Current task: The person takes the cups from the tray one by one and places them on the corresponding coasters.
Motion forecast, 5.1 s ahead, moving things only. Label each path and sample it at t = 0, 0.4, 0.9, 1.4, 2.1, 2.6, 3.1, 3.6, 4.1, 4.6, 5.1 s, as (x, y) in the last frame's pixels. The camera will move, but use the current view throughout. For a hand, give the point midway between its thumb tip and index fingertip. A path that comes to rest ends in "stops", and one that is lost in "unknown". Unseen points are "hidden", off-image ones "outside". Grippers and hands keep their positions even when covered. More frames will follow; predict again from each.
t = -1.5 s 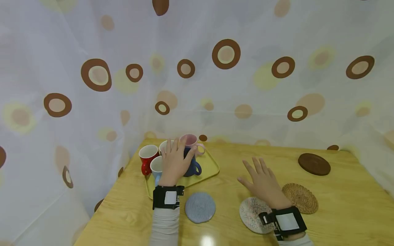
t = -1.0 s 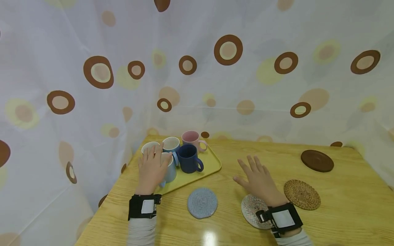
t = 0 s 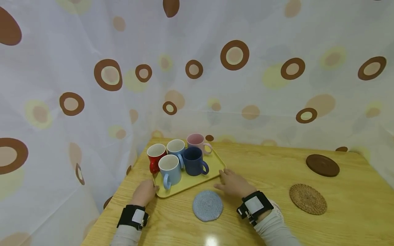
yellow tray with mugs: (187, 172) (187, 171) (184, 174) (172, 180) (158, 187) (151, 190) stops
blue-gray round coaster: (207, 206) (207, 206) (207, 206) (207, 206) (207, 206) (207, 206) (207, 206) (207, 206) (207, 206) (208, 205) (209, 196)
left hand: (162, 186) (163, 182) (161, 187) (154, 201) (148, 218) (144, 222) (161, 218) (191, 198) (214, 205) (219, 216) (221, 208)
right hand: (221, 176) (221, 179) (219, 178) (210, 173) (194, 172) (189, 172) (210, 171) (240, 180) (261, 203) (261, 215) (261, 214)

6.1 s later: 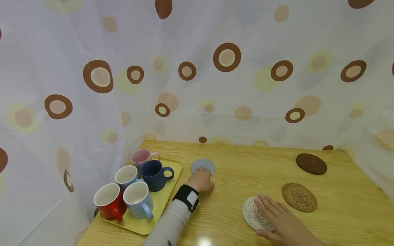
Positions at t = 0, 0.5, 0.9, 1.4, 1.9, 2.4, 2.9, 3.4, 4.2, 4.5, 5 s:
blue-gray round coaster: (203, 167) (201, 160) stops
white speckled coaster: (259, 214) (259, 214) (259, 214) (259, 214) (259, 214) (258, 213) (246, 195) (238, 176) (232, 162) (230, 160) (229, 160)
left hand: (216, 175) (214, 166) (214, 164) (220, 166) (223, 182) unknown
right hand: (257, 211) (258, 212) (260, 213) (257, 215) (255, 220) (253, 223) (241, 205) (233, 183) (227, 167) (225, 165) (224, 165)

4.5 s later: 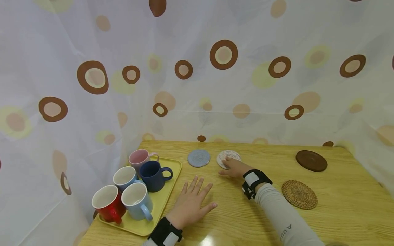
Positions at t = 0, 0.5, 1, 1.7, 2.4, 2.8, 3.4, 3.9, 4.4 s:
woven wicker coaster: (300, 195) (300, 195) (300, 195) (299, 194) (299, 194) (286, 185) (268, 171) (262, 166) (259, 163)
right hand: (224, 164) (223, 163) (236, 165) (278, 184) (289, 199) (279, 192) (261, 177) (256, 171) (253, 168)

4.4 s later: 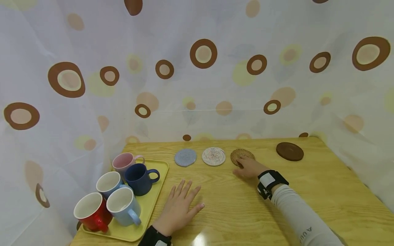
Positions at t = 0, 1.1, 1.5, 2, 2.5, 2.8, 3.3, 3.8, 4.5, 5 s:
dark brown wooden coaster: (290, 152) (290, 152) (290, 152) (290, 152) (290, 152) (288, 153) (279, 156) (273, 157) stops
right hand: (237, 163) (267, 162) (282, 161) (290, 159) (283, 159) (282, 161) (275, 165) (270, 167) (271, 169) (281, 187)

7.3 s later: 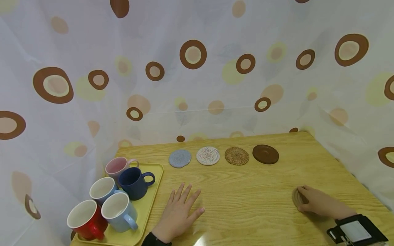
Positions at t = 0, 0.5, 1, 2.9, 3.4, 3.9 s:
plain tan round coaster: (305, 200) (301, 183) (297, 169) (295, 153) stops
right hand: (297, 195) (295, 179) (292, 166) (287, 151) (280, 146) (259, 149)

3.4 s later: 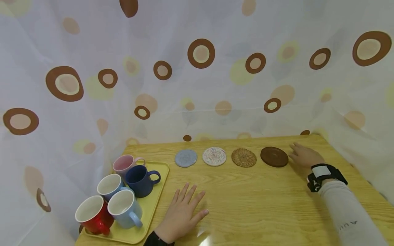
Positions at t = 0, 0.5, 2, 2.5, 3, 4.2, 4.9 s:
yellow tray with mugs: (129, 200) (129, 200) (129, 200) (129, 200) (129, 200) (129, 201) (127, 210)
left hand: (211, 198) (207, 199) (119, 222) unknown
right hand: (289, 149) (267, 152) (218, 165) (197, 166) (181, 162) (171, 164) (175, 173)

